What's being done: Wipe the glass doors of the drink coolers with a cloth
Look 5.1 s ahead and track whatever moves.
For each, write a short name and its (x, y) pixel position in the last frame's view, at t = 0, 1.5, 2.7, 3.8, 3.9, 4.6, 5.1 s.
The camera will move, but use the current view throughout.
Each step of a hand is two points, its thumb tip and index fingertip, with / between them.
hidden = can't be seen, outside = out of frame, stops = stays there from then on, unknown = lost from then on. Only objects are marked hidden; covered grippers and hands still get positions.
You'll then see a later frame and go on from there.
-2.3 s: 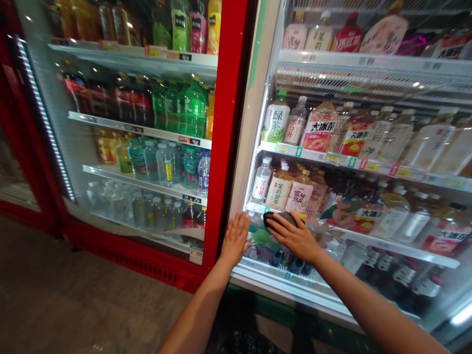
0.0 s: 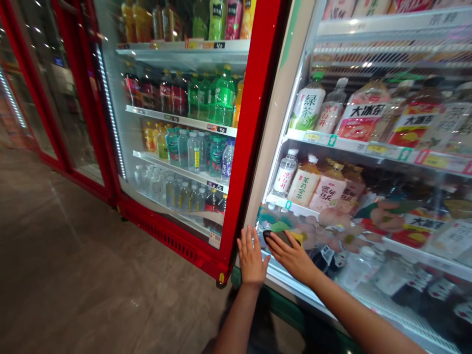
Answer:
dark gray and yellow cleaning cloth: (282, 240) (346, 252) outside outside outside outside outside
left hand: (264, 252)/(255, 229) (303, 236)/(304, 222) (362, 269)/(377, 246) (392, 288)/(437, 279) (395, 289)/(440, 281) (396, 291)/(435, 283) (396, 289)/(437, 285)
right hand: (276, 253)/(269, 245) (336, 262)/(328, 249) (456, 293)/outside outside outside outside outside

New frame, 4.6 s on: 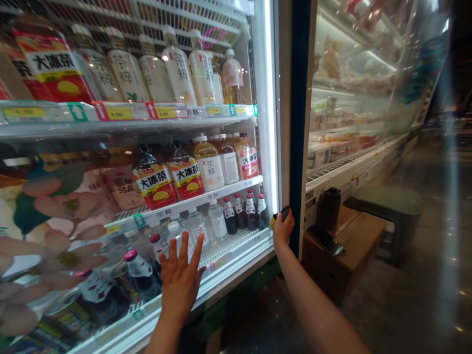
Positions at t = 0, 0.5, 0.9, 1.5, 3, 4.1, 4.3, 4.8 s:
dark gray and yellow cleaning cloth: (281, 216) (271, 191) (246, 206) (232, 230) (212, 257) (176, 297) (153, 264) (126, 292)
left hand: (204, 264)/(201, 241) (203, 262)/(201, 241) (204, 264)/(201, 242) (198, 271)/(188, 251) (131, 327)/(120, 291) outside/(67, 326) outside/(48, 337) outside
right hand: (281, 208)/(289, 196) (262, 201)/(269, 186) (239, 219)/(244, 202) (227, 247)/(225, 230) (210, 270)/(189, 271) (174, 311)/(142, 328) (149, 293)/(121, 281) (128, 324)/(84, 337)

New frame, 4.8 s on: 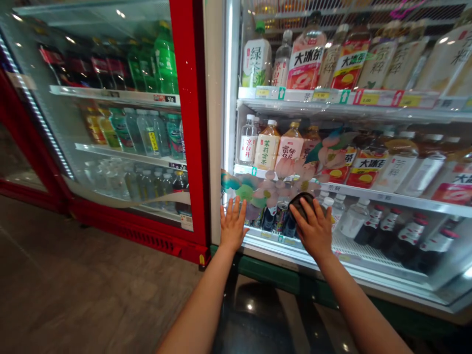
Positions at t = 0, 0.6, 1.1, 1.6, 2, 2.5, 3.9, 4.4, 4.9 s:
dark gray and yellow cleaning cloth: (305, 207) (279, 198) (264, 188) (230, 168) (222, 182) (222, 222) (271, 203) (285, 208) (313, 209)
left hand: (247, 227)/(244, 201) (238, 228)/(235, 203) (230, 227)/(224, 203) (228, 226)/(220, 204) (220, 233)/(212, 211) (210, 244)/(204, 221) (235, 235)/(230, 212) (250, 234)/(244, 210) unknown
right hand: (296, 225)/(285, 214) (275, 212)/(267, 200) (259, 204)/(249, 196) (225, 183)/(215, 177) (217, 198)/(206, 191) (219, 236)/(209, 231) (265, 221)/(255, 209) (280, 225)/(269, 214) (304, 228)/(294, 215)

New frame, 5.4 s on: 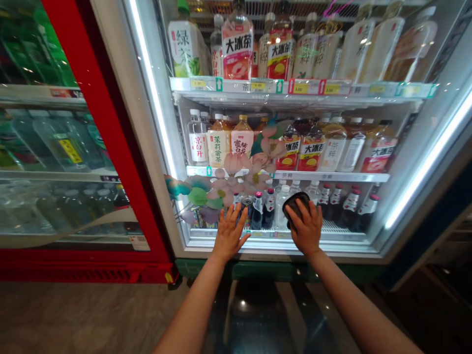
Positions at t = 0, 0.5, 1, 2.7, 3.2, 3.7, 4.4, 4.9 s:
dark gray and yellow cleaning cloth: (298, 207) (330, 209) (348, 210) hidden (355, 247) (346, 225) (331, 235) (325, 220)
left hand: (250, 233)/(245, 210) (265, 230)/(264, 208) (272, 227)/(276, 206) (288, 230)/(300, 215) (287, 231)/(299, 215) (289, 230)/(302, 215) (286, 234)/(301, 217) (273, 236)/(284, 218)
right hand: (289, 224)/(281, 213) (314, 221)/(314, 205) (333, 222)/(337, 206) unknown

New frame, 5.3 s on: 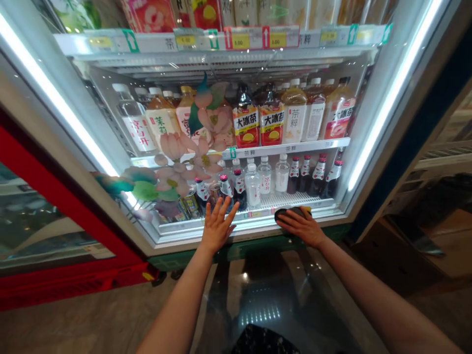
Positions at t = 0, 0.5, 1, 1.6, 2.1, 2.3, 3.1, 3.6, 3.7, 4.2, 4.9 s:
dark gray and yellow cleaning cloth: (291, 215) (268, 228) (246, 212) (227, 213) (209, 201) (186, 226) (147, 237) (143, 242) (151, 247) (181, 255) (255, 238)
left hand: (235, 223)/(238, 205) (221, 231)/(225, 212) (202, 233)/(207, 211) (181, 238)/(182, 215) (176, 239)/(170, 216) (171, 242)/(158, 219) (134, 263)/(120, 241) (127, 276)/(115, 252) (124, 279)/(114, 255) (142, 272)/(136, 246) (196, 252)/(212, 238)
right hand: (292, 224)/(277, 223) (270, 238)/(254, 242) (245, 225)/(230, 221) (224, 227)/(209, 224) (211, 217)/(192, 216) (188, 240)/(176, 242) (151, 247)/(131, 251) (144, 256)/(125, 256) (151, 263)/(134, 264) (185, 268)/(172, 269) (261, 245)/(249, 249)

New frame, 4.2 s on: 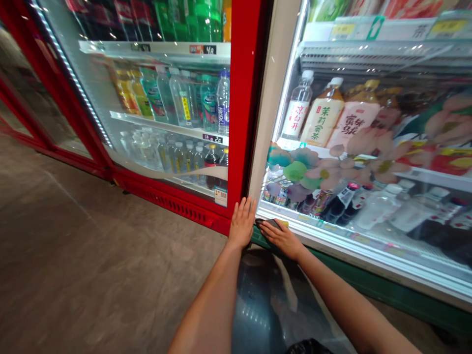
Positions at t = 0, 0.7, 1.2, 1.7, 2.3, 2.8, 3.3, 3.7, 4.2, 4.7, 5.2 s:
dark gray and yellow cleaning cloth: (271, 225) (355, 252) (372, 251) (321, 223) (309, 133) (278, 121) (262, 189) (259, 212) (268, 151) (283, 29) outside
left hand: (249, 221)/(256, 201) (296, 231)/(316, 228) (303, 232)/(326, 227) (276, 221)/(296, 207) (269, 191)/(266, 170) (257, 191)/(252, 171) (238, 207)/(242, 188) (239, 209)/(240, 190) (246, 189)/(245, 167) (270, 115)/(265, 78) outside
right hand: (272, 238)/(261, 232) (363, 264)/(343, 259) (370, 265)/(355, 257) (315, 236)/(305, 229) (294, 158)/(286, 143) (266, 143)/(254, 132) (258, 203)/(247, 196) (254, 225)/(248, 222) (261, 167)/(254, 165) (270, 57)/(258, 51) outside

